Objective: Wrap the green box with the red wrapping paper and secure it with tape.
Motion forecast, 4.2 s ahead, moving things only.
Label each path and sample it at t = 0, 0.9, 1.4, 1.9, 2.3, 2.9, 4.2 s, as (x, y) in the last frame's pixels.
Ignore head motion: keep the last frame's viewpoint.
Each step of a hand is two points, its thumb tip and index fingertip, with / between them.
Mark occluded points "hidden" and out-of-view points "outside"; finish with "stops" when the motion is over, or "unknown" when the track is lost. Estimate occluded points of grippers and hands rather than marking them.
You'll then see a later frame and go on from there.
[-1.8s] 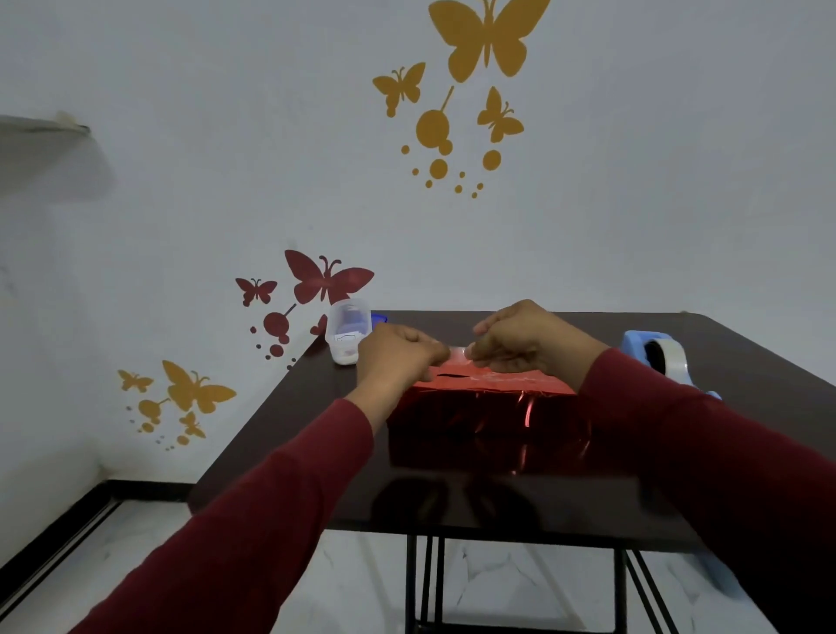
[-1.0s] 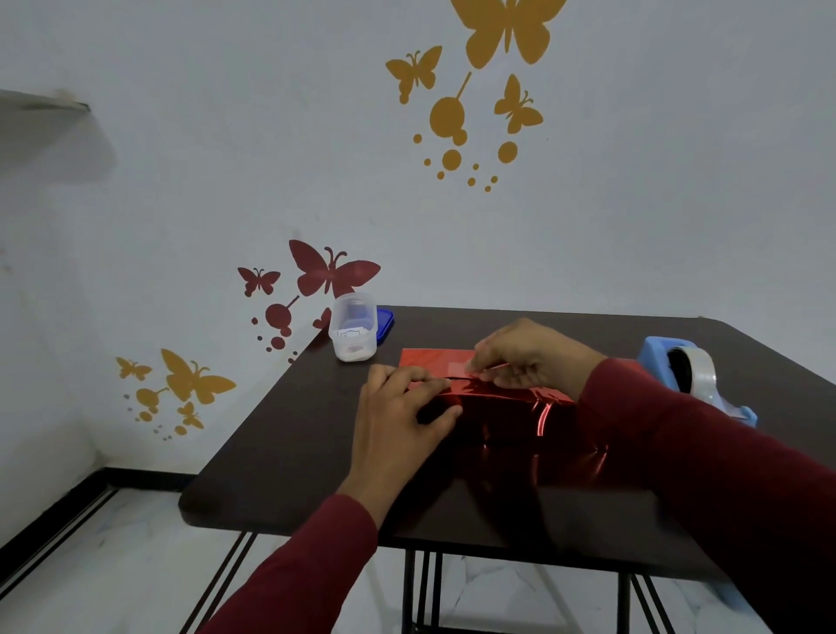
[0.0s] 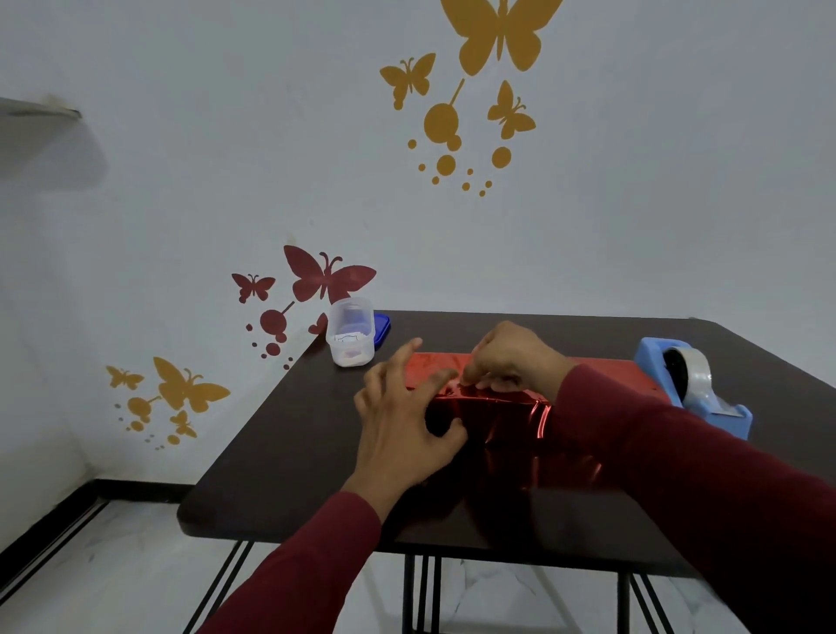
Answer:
box wrapped in red foil paper: (522, 399) (522, 399) (536, 401) (532, 400) (533, 400) (506, 388) (500, 311)
left hand: (459, 425)/(455, 372) (455, 422)/(451, 377) (451, 409)/(436, 376) (452, 416)/(449, 382) (450, 426)/(453, 381) (465, 451)/(450, 413) (430, 237)/(469, 290)
right hand: (461, 387)/(469, 374) (488, 366)/(482, 361) (463, 373)/(473, 373) (476, 378)/(484, 373) (508, 374)/(505, 372) (526, 416)/(500, 395) (583, 261)/(538, 290)

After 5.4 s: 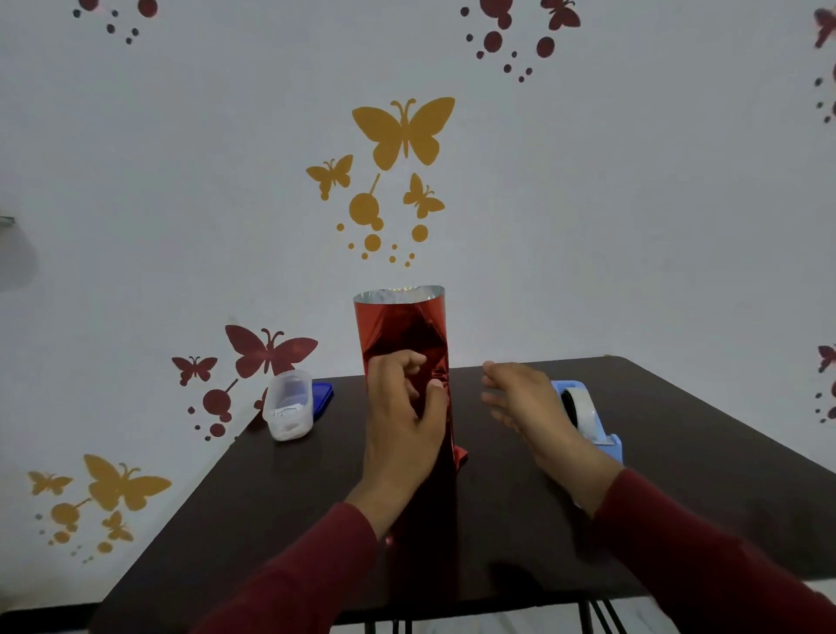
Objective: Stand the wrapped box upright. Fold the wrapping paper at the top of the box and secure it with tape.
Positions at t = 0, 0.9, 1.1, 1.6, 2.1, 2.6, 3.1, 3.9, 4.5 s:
blue tape dispenser: (585, 421) (591, 446) (593, 445) (588, 442) (588, 444) (585, 443) (583, 454) stops
piece of clear tape: hidden hidden hidden hidden hidden (636, 476) (616, 438) (472, 344) (430, 308)
left hand: (435, 381)/(424, 359) (618, 468)/(573, 386) (618, 466)/(578, 381) (598, 499)/(587, 390) (597, 510)/(590, 395) (572, 476)/(599, 410) (608, 434)/(614, 413) (460, 329)/(461, 304) (358, 336)/(366, 331)
right hand: (485, 364)/(482, 373) (591, 434)/(594, 440) (590, 412)/(580, 417) (606, 446)/(599, 438) (609, 449)/(608, 435) (627, 486)/(637, 507) (615, 449)/(612, 453) (475, 350)/(476, 317) (433, 297)/(443, 282)

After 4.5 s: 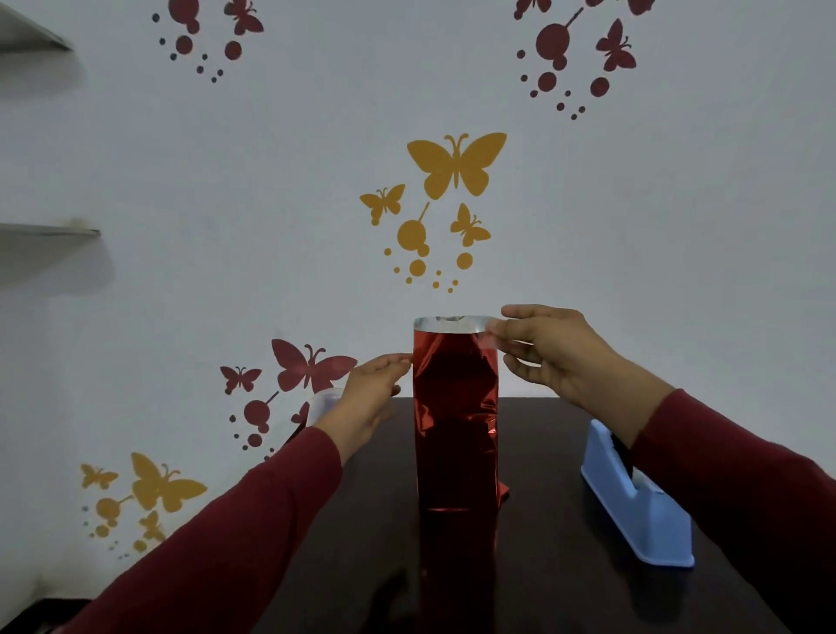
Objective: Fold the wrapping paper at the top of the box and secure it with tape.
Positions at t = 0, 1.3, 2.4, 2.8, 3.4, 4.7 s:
box wrapped in red foil paper: (457, 416) (465, 429) (467, 430) stops
piece of clear tape: (486, 340) (463, 343) (460, 338) (464, 350) (464, 356) hidden
left hand: (409, 361)/(417, 357) (471, 387)/(463, 359) (480, 387)/(463, 356) (481, 391)/(468, 358) (478, 393)/(468, 357) (472, 396)/(469, 358)
right hand: (491, 330)/(499, 315) (474, 352)/(475, 322) (459, 341)/(462, 315) (470, 353)/(473, 326) (472, 363)/(476, 331) (467, 362)/(484, 332)

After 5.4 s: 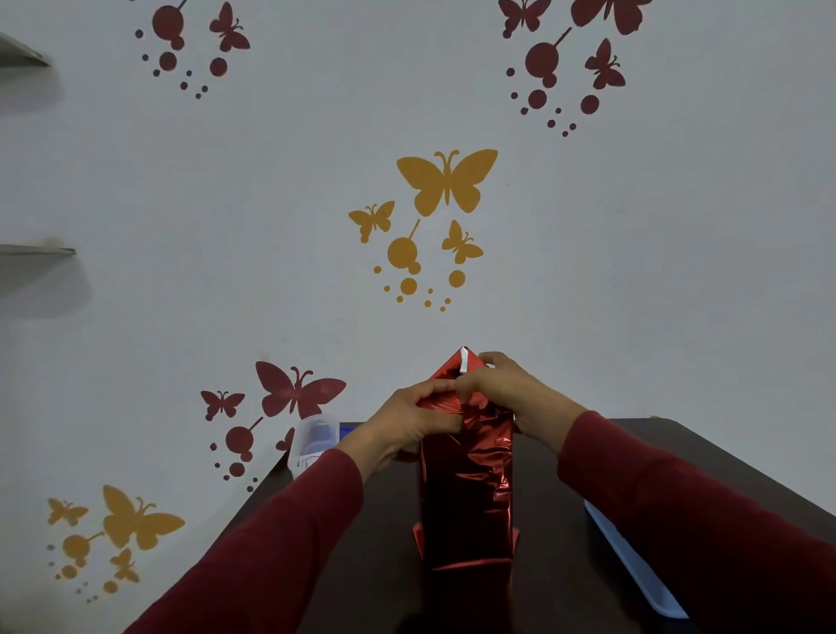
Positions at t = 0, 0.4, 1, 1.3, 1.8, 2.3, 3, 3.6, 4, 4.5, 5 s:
box wrapped in red foil paper: (466, 468) (468, 463) (499, 468) (499, 468) (499, 468) (499, 468) (499, 468) (499, 468) (499, 468) (475, 471) (473, 468)
blue tape dispenser: (634, 556) (634, 556) (634, 556) (660, 533) (662, 534) (655, 531) (645, 557) stops
piece of clear tape: hidden hidden hidden hidden hidden hidden (738, 554) (703, 485) (621, 412) hidden hidden
left hand: (464, 428)/(466, 387) (462, 381)/(456, 360) (674, 537)/(653, 476) (696, 578)/(644, 461) (694, 583)/(650, 459) (648, 597)/(651, 472) (723, 553)/(738, 536) (696, 470)/(698, 450) (571, 360)/(562, 336) (494, 355)/(491, 337) (496, 351)/(488, 362)
right hand: (456, 398)/(475, 363) (505, 356)/(504, 363) (692, 477)/(719, 515) (666, 518)/(677, 531) (673, 511)/(673, 518) (679, 547)/(673, 536) (754, 569)/(727, 554) (717, 496)/(718, 450) (621, 431)/(632, 398) (502, 380)/(534, 366) (496, 396)/(523, 371)

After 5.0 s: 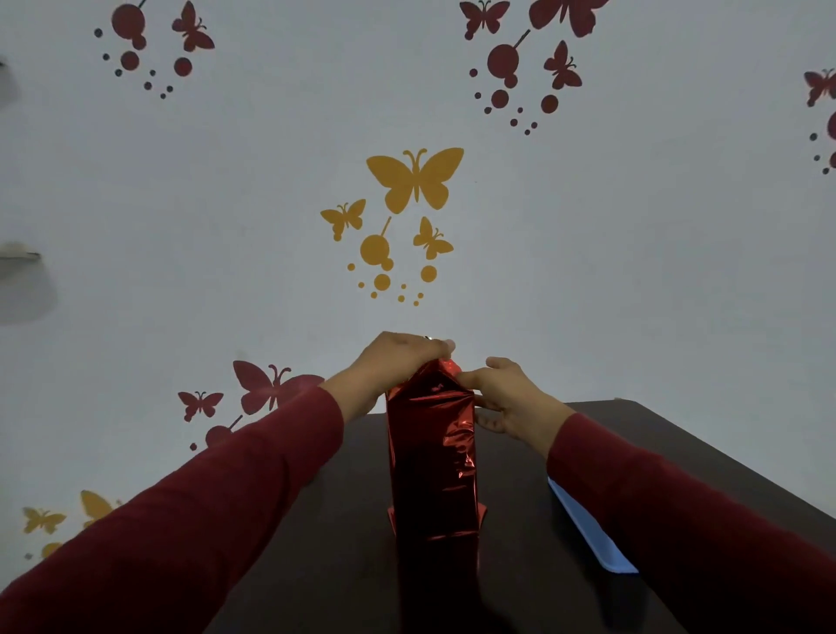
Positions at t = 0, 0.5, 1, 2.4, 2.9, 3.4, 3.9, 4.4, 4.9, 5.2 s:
piece of clear tape: hidden hidden hidden (453, 351) (428, 371) (427, 375) hidden hidden hidden hidden
left hand: (454, 340)/(449, 350) (444, 388)/(444, 375) (421, 387)/(427, 374) (447, 395)/(437, 373) (438, 404)/(434, 373) stops
right hand: (458, 382)/(486, 358) (445, 388)/(466, 370) (435, 390)/(457, 371) (457, 351)/(475, 332) (434, 380)/(454, 361) (428, 384)/(452, 353) (428, 387)/(459, 345) (416, 379)/(441, 373) (428, 385)/(428, 385) (416, 372)/(452, 359)

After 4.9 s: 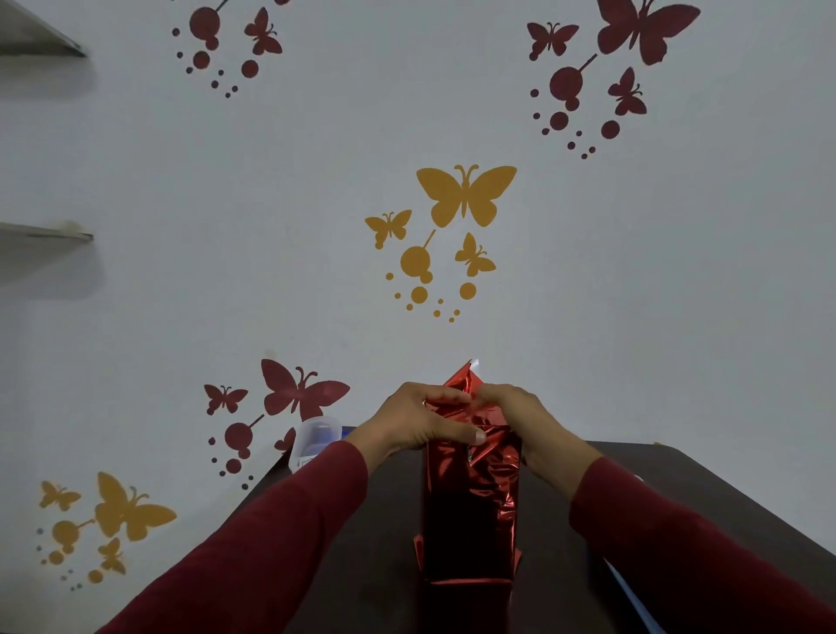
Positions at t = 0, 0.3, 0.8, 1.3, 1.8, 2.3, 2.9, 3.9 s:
box wrapped in red foil paper: (470, 484) (470, 484) (447, 492) (447, 502) stops
left hand: (487, 437)/(478, 399) (487, 436)/(478, 402) (431, 394)/(426, 378) (411, 389)/(411, 388) (418, 378)/(418, 376) (428, 370)/(444, 347) (464, 365)/(461, 341) (469, 338)/(468, 334)
right hand: (472, 410)/(470, 410) (461, 395)/(495, 384) (458, 391)/(459, 415) (426, 426)/(443, 407) (431, 425)/(435, 397) (443, 426)/(438, 403) (470, 449)/(455, 433) (484, 422)/(471, 391)

